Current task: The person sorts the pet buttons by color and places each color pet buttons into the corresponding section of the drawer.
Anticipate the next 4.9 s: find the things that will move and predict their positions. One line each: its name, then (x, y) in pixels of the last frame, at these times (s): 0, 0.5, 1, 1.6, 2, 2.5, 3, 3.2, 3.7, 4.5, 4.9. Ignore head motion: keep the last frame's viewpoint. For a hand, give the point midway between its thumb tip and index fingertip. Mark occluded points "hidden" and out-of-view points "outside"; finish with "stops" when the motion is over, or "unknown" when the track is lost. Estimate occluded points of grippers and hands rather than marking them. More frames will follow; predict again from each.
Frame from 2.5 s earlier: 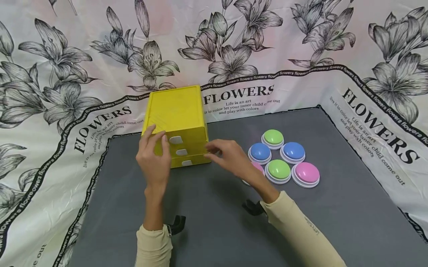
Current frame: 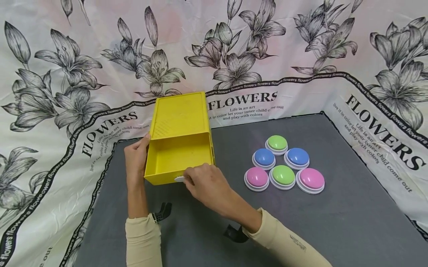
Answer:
green pet button: (276, 144) (276, 144) (276, 144) (274, 144) (274, 144) (276, 136) (263, 126) (249, 125) (207, 129) (167, 158) (165, 162)
right hand: (188, 180) (235, 141) (275, 132) (274, 144) (274, 144) (276, 135) (263, 126) (250, 125) (206, 130) (167, 160) (164, 164)

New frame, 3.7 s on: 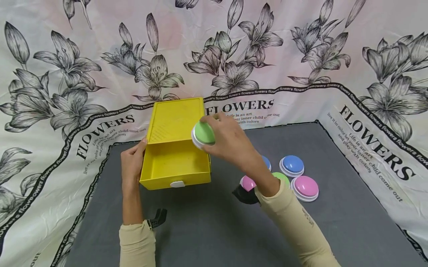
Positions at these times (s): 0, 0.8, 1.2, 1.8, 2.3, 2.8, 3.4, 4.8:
green pet button: (205, 134) (164, 162) stops
green pet button: (280, 181) (280, 181) (280, 181) (280, 181) (280, 181) (278, 182) (277, 184) (267, 170)
right hand: (204, 135) (164, 164) (160, 168) (158, 167) (187, 148) (245, 153) (270, 179) (263, 168)

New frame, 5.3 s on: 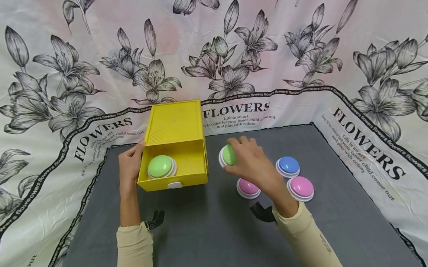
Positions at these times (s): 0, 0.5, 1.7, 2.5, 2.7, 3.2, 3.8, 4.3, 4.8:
yellow drawer with white handle: (173, 167) (173, 167) (173, 167) (173, 167) (173, 164) (175, 153) stops
green pet button: (231, 156) (194, 155) (189, 165) (191, 161) (191, 161) hidden hidden hidden hidden
right hand: (230, 155) (192, 156) (186, 167) (174, 184) (175, 178) (176, 154) (183, 153) (187, 163) (185, 169)

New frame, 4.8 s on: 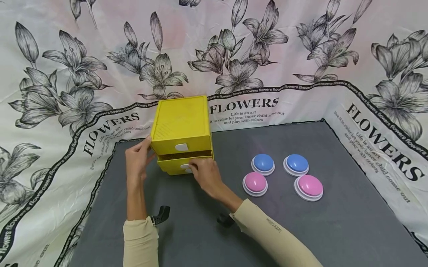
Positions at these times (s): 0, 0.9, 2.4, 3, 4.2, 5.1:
yellow drawer with white handle: (185, 164) (183, 175) stops
blue pet button: (263, 164) (263, 164) (262, 163) (260, 157) (192, 165) (170, 175)
right hand: (191, 165) (191, 190) (257, 160) (257, 155) (189, 164) (167, 175)

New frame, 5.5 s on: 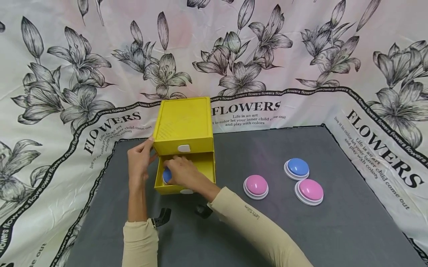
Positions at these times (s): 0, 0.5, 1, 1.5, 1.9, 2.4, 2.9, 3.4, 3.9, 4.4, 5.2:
blue pet button: (297, 168) (297, 168) (297, 168) (297, 168) (297, 168) (296, 167) (296, 167) (293, 162) (284, 159) (265, 157) (216, 162)
right hand: (170, 176) (174, 174) (203, 169) (241, 158) (274, 159) (291, 164) (291, 163) (289, 160) (280, 157) (262, 154) (212, 162)

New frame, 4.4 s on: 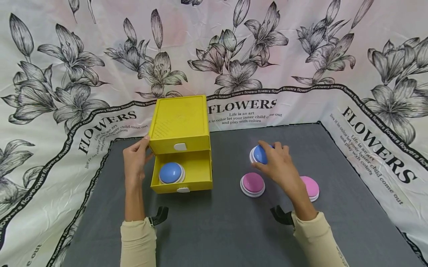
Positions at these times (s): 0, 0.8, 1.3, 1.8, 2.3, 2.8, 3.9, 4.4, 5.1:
yellow drawer with white handle: (182, 174) (182, 174) (182, 174) (182, 174) (182, 174) (182, 174) (183, 159) stops
yellow drawer with white handle: hidden hidden hidden hidden hidden hidden (185, 170) (187, 169) (186, 179)
blue pet button: (261, 155) (212, 161) (195, 167) (196, 171) (196, 171) (198, 171) hidden hidden hidden
right hand: (259, 152) (209, 161) (191, 170) (193, 172) (190, 167) (188, 190) (189, 158) (195, 171) (195, 190)

